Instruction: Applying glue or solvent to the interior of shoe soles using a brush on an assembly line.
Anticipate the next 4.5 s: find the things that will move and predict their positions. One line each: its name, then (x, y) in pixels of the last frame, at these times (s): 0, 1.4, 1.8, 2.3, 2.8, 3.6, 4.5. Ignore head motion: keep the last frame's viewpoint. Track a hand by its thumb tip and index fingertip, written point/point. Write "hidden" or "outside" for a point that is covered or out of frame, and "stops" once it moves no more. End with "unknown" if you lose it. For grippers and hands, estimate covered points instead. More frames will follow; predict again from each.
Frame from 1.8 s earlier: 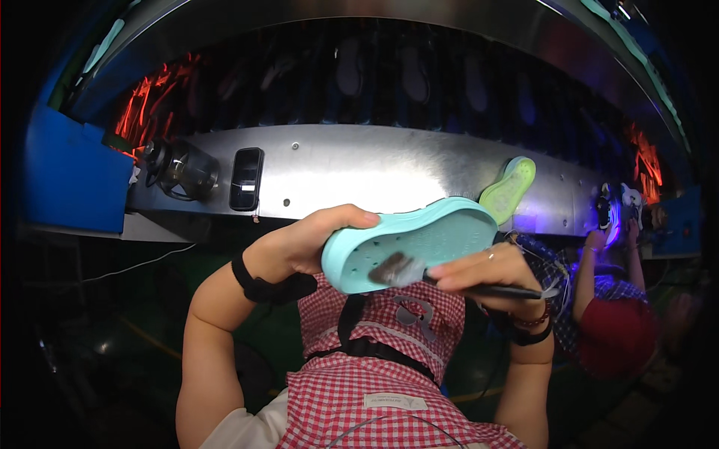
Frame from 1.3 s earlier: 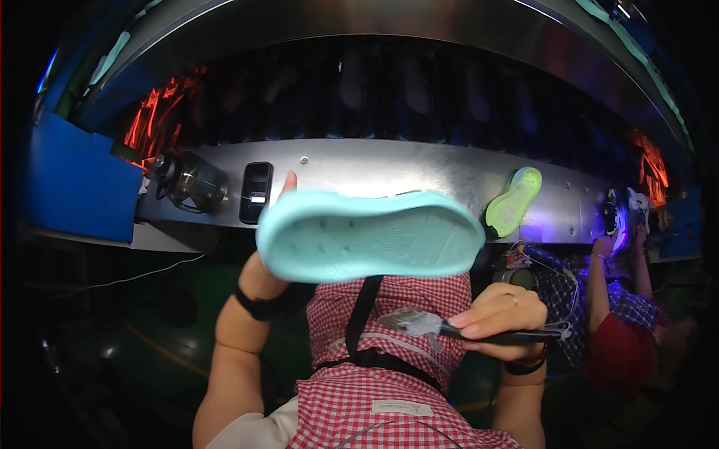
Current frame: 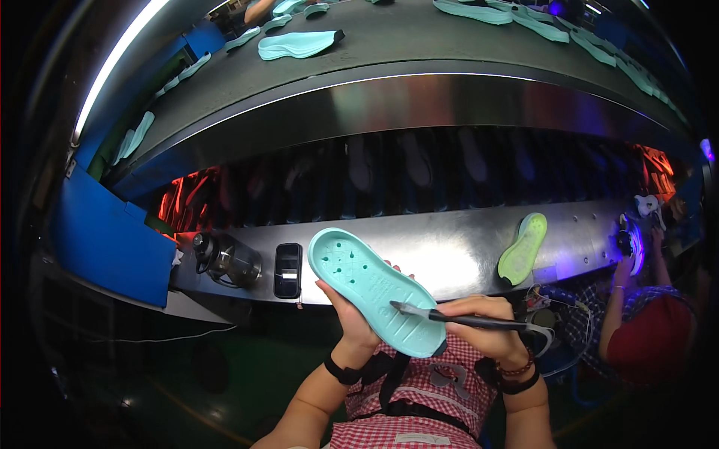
turquoise shoe sole with black toe tip: (376, 292) (384, 251) (387, 245) (402, 236) (437, 301) (413, 311) (330, 76)
black glue brush with feed tube: (458, 319) (443, 322) (440, 343) (450, 327) (465, 353) (487, 334) (502, 277)
left hand: (312, 283)/(375, 256) (332, 282)/(388, 251) (341, 275)/(392, 252) (350, 274)/(382, 245) (405, 285)/(430, 286) (394, 298)/(410, 302) (296, 77)/(358, 57)
right hand: (444, 326)/(442, 310) (445, 328)/(437, 315) (433, 350)/(425, 336) (444, 338)/(435, 325) (455, 363)/(442, 355) (484, 347)/(470, 335) (523, 283)/(516, 267)

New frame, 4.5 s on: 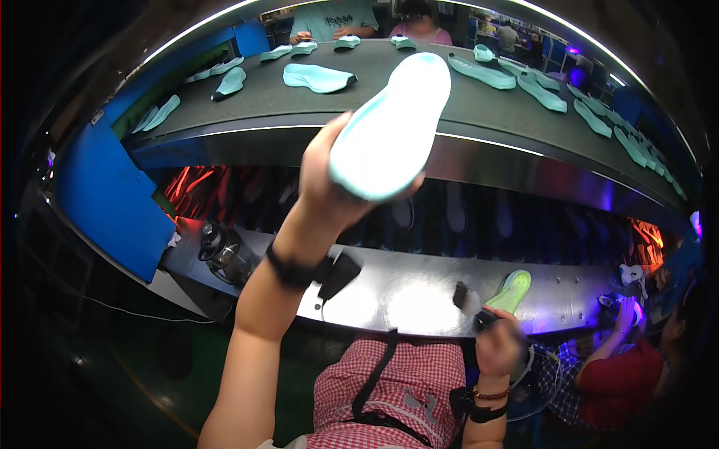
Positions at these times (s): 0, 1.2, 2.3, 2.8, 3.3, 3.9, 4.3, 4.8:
turquoise shoe sole with black toe tip: (393, 129) (316, 79) (295, 80) (265, 81) (262, 83) (268, 78) stops
black glue brush with feed tube: (483, 318) (482, 321) (508, 305) (507, 309) (501, 312) (507, 322) (506, 337) (523, 329)
turquoise shoe sole with black toe tip: (483, 73) (483, 73) (483, 73) (483, 73) (483, 73) (483, 73) (483, 73) (475, 101)
turquoise shoe sole with black toe tip: (318, 77) (318, 77) (240, 86) (235, 85) stops
left hand: (352, 114)/(407, 111) (297, 74)/(313, 71) (286, 81)/(292, 83) (252, 83)/(264, 80) (246, 75)/(259, 83) (444, 81)/(421, 50) (497, 109)/(490, 67) (467, 98)/(455, 95)
right hand: (501, 325)/(497, 311) (497, 321)/(493, 313) (519, 308)/(508, 304) (518, 309)/(506, 305) (515, 313)/(504, 308) (506, 318)/(504, 310) (504, 335)/(500, 328) (516, 328)/(518, 318)

